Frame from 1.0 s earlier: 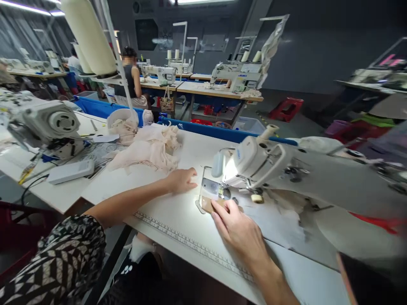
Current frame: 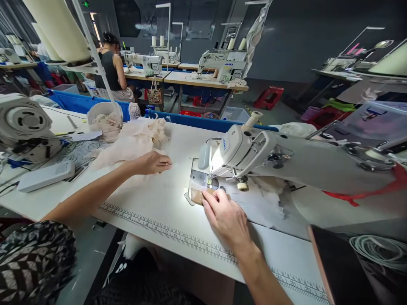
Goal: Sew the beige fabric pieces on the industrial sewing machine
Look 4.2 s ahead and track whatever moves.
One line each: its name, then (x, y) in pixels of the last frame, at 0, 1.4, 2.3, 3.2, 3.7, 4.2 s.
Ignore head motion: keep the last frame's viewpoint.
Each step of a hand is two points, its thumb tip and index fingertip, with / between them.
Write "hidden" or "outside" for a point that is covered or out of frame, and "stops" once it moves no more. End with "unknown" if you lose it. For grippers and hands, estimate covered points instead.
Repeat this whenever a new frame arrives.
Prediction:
sheer beige fabric piece: (168, 166) (199, 187) (200, 190) (205, 189) (207, 186) (207, 186)
left hand: (170, 168)/(168, 170) (199, 186)/(197, 188) (201, 201)/(200, 198) (205, 196)/(199, 193) (206, 196)/(199, 195) (206, 193)/(199, 191)
right hand: (206, 199)/(202, 192) (213, 202)/(206, 194) (209, 200)/(203, 192) (220, 197)/(213, 192) (230, 181)/(231, 199) (230, 183)/(228, 196)

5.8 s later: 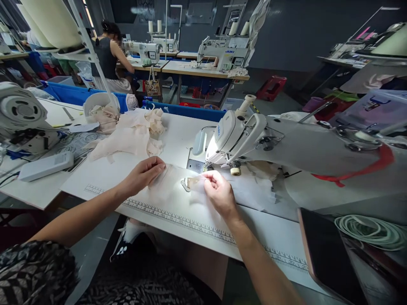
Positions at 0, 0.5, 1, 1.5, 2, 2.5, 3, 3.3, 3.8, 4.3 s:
sheer beige fabric piece: (181, 181) (161, 182) (161, 184) (161, 184) hidden hidden hidden hidden hidden hidden
sheer beige fabric piece: hidden (140, 162) (138, 148) (154, 172) (182, 184) (179, 185) (179, 183) (182, 179) (180, 184) (184, 180)
left hand: (167, 165)/(162, 174) (144, 165)/(144, 163) (136, 141)/(135, 141) (159, 166)/(157, 169) (197, 175)/(195, 176) (194, 174)/(193, 176) (195, 175)/(194, 177) (196, 180)/(196, 182) (195, 189)/(193, 188) (199, 185)/(197, 185)
right hand: (202, 178)/(200, 177) (200, 179)/(198, 180) (217, 187)/(210, 186) (205, 193)/(195, 185) (203, 193)/(195, 182) (216, 188)/(204, 182) (209, 189)/(199, 182) (207, 189)/(199, 184) (219, 185)/(208, 178) (224, 185)/(212, 178)

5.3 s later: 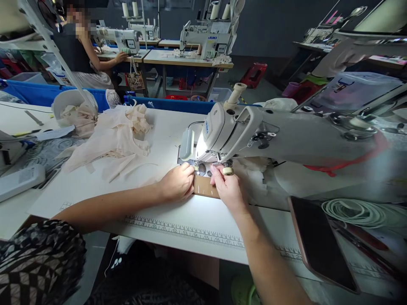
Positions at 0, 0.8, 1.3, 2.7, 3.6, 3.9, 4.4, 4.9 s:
sheer beige fabric piece: (175, 178) (159, 179) (153, 189) hidden hidden hidden hidden hidden
sheer white fabric piece: (249, 185) (249, 185) (249, 185) (249, 185) (247, 182) (239, 183) (224, 185) (237, 184)
left hand: (191, 183)/(188, 181) (171, 157)/(170, 156) (169, 172)/(162, 173) unknown
right hand: (212, 165)/(215, 181) (180, 193)/(176, 179) (146, 230)/(157, 192) (179, 268)/(173, 267) (251, 179)/(247, 180) (246, 183)/(244, 184) (251, 182)/(250, 180) (253, 180)/(249, 177)

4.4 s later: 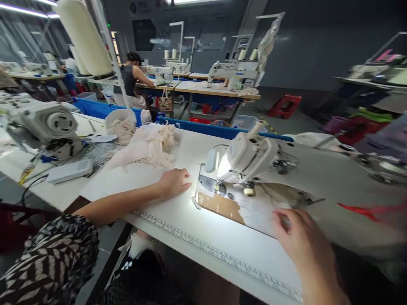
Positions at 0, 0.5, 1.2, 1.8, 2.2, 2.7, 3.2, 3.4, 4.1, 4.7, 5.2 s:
sheer white fabric piece: (245, 208) (259, 208) (259, 208) hidden hidden hidden hidden hidden hidden hidden hidden
sheer beige fabric piece: hidden (158, 158) (179, 167) (208, 192) (209, 192) (209, 192) (212, 193) (211, 197) (212, 192) stops
left hand: (185, 183)/(185, 179) (159, 160)/(162, 159) (176, 170)/(176, 171) (207, 194)/(206, 194) stops
right hand: (275, 214)/(274, 213) (277, 212)/(273, 208) (217, 207)/(212, 197) (214, 207)/(209, 199) (218, 207)/(212, 202) (219, 206)/(211, 198) (214, 205)/(210, 201) (215, 205)/(210, 200) (230, 201)/(222, 196) (233, 188)/(230, 199) (234, 188)/(231, 201)

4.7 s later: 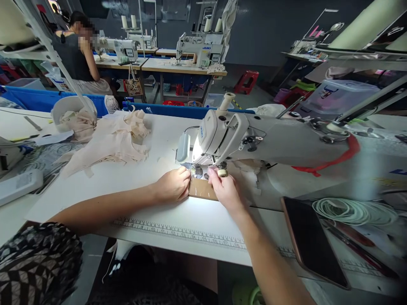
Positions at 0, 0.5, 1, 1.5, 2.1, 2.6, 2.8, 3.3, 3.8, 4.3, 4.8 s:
sheer beige fabric piece: (190, 177) (190, 176) (188, 174) (179, 183) (158, 181) (120, 184) (119, 186) (119, 186) hidden hidden hidden
sheer beige fabric piece: hidden hidden hidden hidden hidden (126, 157) (114, 153) (143, 183) (157, 191) stops
left hand: (189, 186)/(185, 184) (190, 184)/(185, 183) (187, 176)/(187, 176) (172, 175)/(167, 183) (142, 173)/(142, 175) (134, 147)/(135, 150) (117, 130)/(117, 136) (160, 170)/(158, 176) (184, 178)/(183, 180) stops
right hand: (208, 169)/(207, 179) (209, 169)/(208, 181) (210, 172)/(206, 177) (186, 185)/(189, 185) (190, 183)/(189, 187) (198, 182)/(194, 183) (194, 189)/(183, 186) (196, 193)/(184, 186) (201, 190)/(187, 185) (203, 186)/(193, 184) (200, 188)/(190, 181)

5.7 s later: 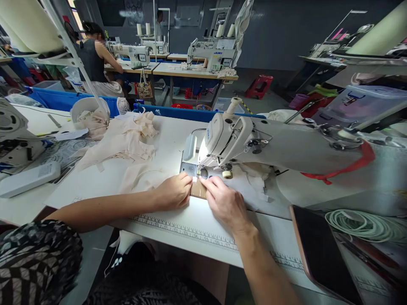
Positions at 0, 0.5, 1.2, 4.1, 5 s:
left hand: (189, 191)/(189, 190) (194, 186)/(190, 187) (194, 186)/(190, 187) (148, 294)/(157, 302) (238, 189)/(236, 192)
right hand: (210, 187)/(198, 181) (216, 185)/(206, 178) (214, 169)/(216, 185) (246, 199)/(239, 198) (247, 189)/(246, 190)

